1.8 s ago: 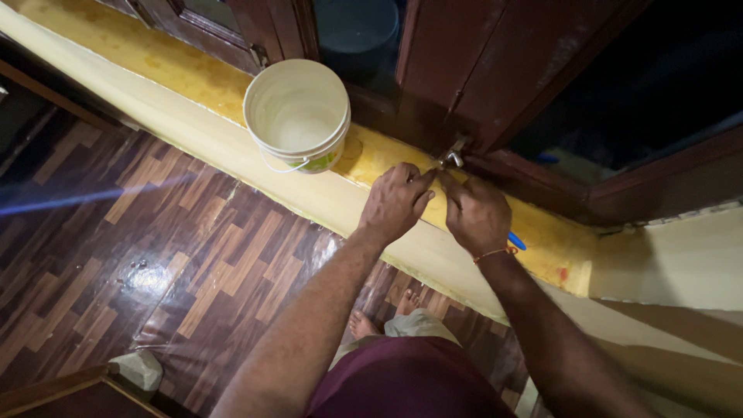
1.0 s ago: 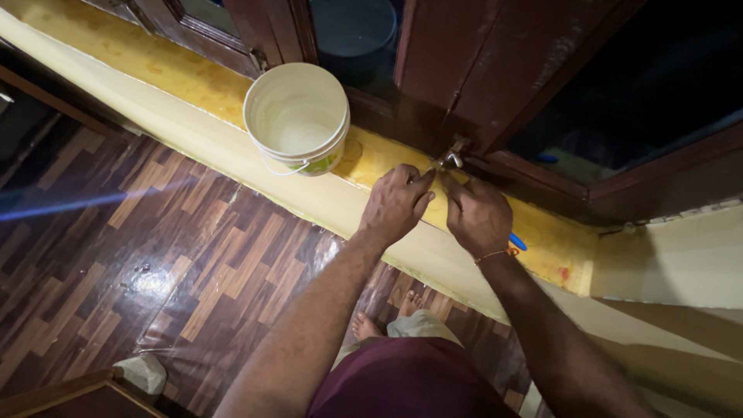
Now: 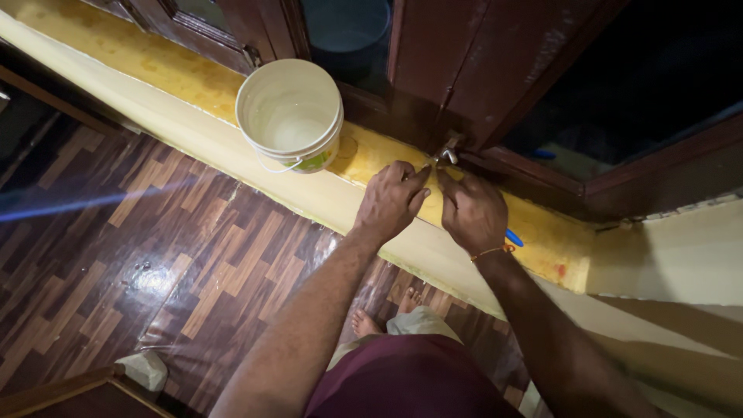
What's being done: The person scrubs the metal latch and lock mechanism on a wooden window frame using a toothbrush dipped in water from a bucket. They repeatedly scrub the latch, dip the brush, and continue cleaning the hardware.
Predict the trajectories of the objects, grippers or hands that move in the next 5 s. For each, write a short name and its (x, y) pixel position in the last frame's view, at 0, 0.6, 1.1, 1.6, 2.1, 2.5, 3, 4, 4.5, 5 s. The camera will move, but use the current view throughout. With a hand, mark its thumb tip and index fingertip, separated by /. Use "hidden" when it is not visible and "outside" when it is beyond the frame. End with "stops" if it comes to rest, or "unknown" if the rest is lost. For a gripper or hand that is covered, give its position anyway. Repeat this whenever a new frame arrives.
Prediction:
blue toothbrush: (509, 235) (508, 235) (487, 217) (474, 207) (484, 210) (481, 206) (471, 205) (476, 204) (473, 200) (406, 184)
left hand: (428, 192)/(428, 167) (427, 193)/(428, 169) (429, 194)/(430, 169) (444, 170)/(436, 165) (445, 167)/(439, 160) (439, 163)/(431, 159) (429, 169)/(426, 161) (432, 169)/(431, 164) (428, 177)/(416, 175) (353, 176)/(348, 183)
right hand: (444, 189)/(438, 169) (444, 190)/(436, 172) (458, 193)/(454, 180) (484, 221)/(481, 207) (493, 221)/(488, 206) (488, 218)/(485, 203) (480, 213)/(478, 206) (485, 213)/(484, 202) (487, 213)/(487, 202) (413, 194)/(413, 178)

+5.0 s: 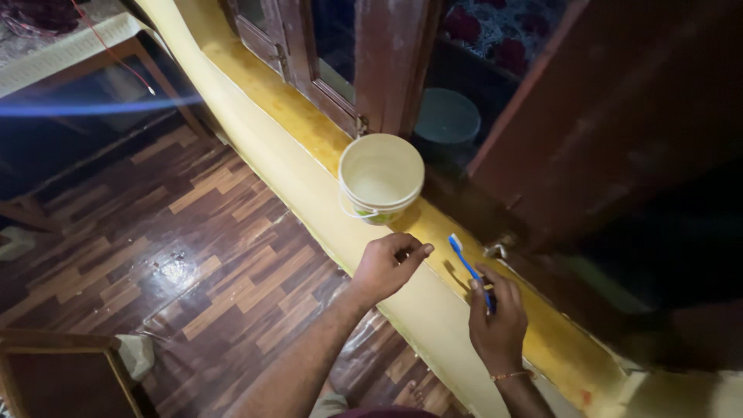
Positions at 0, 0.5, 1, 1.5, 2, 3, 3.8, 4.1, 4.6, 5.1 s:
blue toothbrush: (472, 272) (408, 215) (386, 213) (398, 222) (369, 210) (325, 161) (312, 157) (315, 175) (367, 226) (377, 232)
white plastic bucket with green label: (381, 178) (381, 178) (381, 178) (396, 220) (370, 211) (326, 162) (320, 155) (313, 166) (352, 210) (374, 209)
left hand: (430, 249)/(420, 252) (361, 208)/(357, 215) (349, 191)/(331, 182) (365, 211)/(357, 201) (340, 199)/(335, 191) (302, 162)/(297, 156) (301, 164)/(298, 154) (303, 173)/(303, 159) (348, 215)/(352, 201) (365, 204)/(361, 195)
right hand: (476, 283)/(480, 269) (411, 228)/(414, 208) (395, 212)/(395, 215) (410, 218)/(407, 219) (378, 208)/(378, 207) (324, 169)/(329, 161) (309, 164)/(315, 152) (310, 183)/(320, 173) (361, 232)/(372, 227) (379, 239)/(386, 240)

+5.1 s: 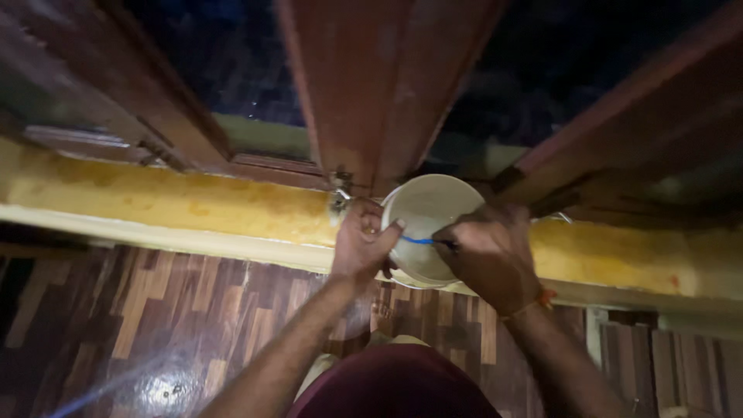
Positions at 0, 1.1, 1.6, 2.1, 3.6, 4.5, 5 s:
blue toothbrush: (430, 242) (435, 226) (441, 221) (430, 225) (247, 174) (262, 180) (242, 176)
left hand: (401, 224)/(382, 214) (380, 217)/(368, 215) (385, 222)/(374, 241) (380, 221)/(371, 233) (208, 178)/(210, 176) (214, 173)/(212, 167) (242, 183)/(210, 162)
right hand: (440, 248)/(443, 242) (444, 236)/(444, 219) (450, 236)/(450, 219) (450, 240)/(440, 221) (264, 185)/(259, 171) (275, 193)/(278, 190) (245, 183)/(256, 175)

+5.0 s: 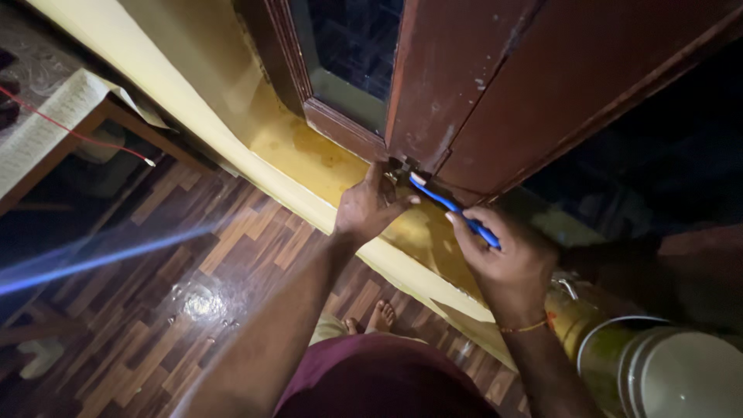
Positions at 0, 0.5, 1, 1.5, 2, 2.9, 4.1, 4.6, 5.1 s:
blue toothbrush: (454, 209) (457, 208) (447, 206) (445, 202) (445, 198) (452, 192) (461, 184) (474, 174) (462, 182)
left hand: (416, 200)/(392, 163) (410, 199)/(393, 192) (411, 199)/(401, 191) (408, 200)/(396, 204) (415, 205)/(397, 214) (434, 244)/(423, 209) stops
right hand: (456, 219)/(468, 214) (454, 210)/(457, 200) (446, 212)/(450, 199) (446, 208)/(449, 197) (446, 201)/(448, 192) (451, 190)/(455, 185) (463, 186)/(463, 178) (479, 174)/(479, 167) (465, 176)/(464, 168)

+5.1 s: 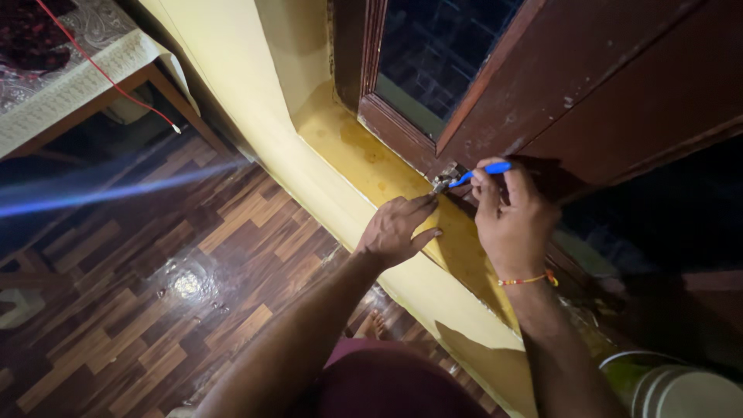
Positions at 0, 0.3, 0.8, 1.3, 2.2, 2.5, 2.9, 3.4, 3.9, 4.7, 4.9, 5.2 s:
blue toothbrush: (477, 173) (477, 170) (493, 164) (477, 177) (457, 183) (457, 180) (457, 181) (457, 176) (463, 172) (495, 168) (478, 176) (512, 188)
right hand: (481, 168)/(482, 161) (478, 168)/(478, 163) (498, 167)/(498, 158) (482, 177)/(481, 163) (459, 182)/(457, 172) (457, 178)/(459, 172) (455, 185)/(454, 175) (457, 179)/(456, 171) (466, 174)/(467, 160) (494, 171)/(499, 157) (475, 180)/(479, 170) (514, 196)/(518, 182)

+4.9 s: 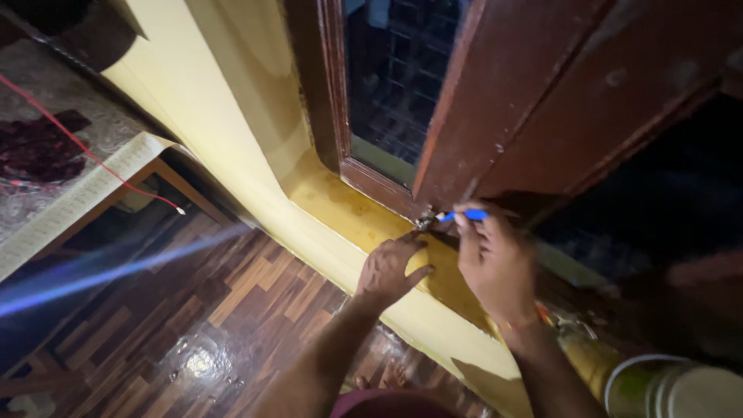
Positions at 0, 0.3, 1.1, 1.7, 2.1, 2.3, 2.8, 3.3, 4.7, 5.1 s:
blue toothbrush: (461, 215) (493, 220) (695, 365) outside (711, 401) (701, 400) outside outside (562, 279) (546, 281)
left hand: (430, 270)/(423, 244) (430, 270)/(425, 243) (443, 269)/(439, 248) (524, 303)/(516, 289) (675, 411)/(672, 353) outside/(685, 359) (647, 387)/(634, 354) (531, 343)/(523, 316) (494, 274)/(476, 261) (473, 269)/(470, 256)
right hand: (459, 218)/(461, 210) (497, 226)/(497, 213) (736, 378)/(730, 361) outside (705, 405)/(706, 392) (701, 410)/(698, 396) outside outside (561, 280)/(578, 271) (562, 293)/(566, 284)

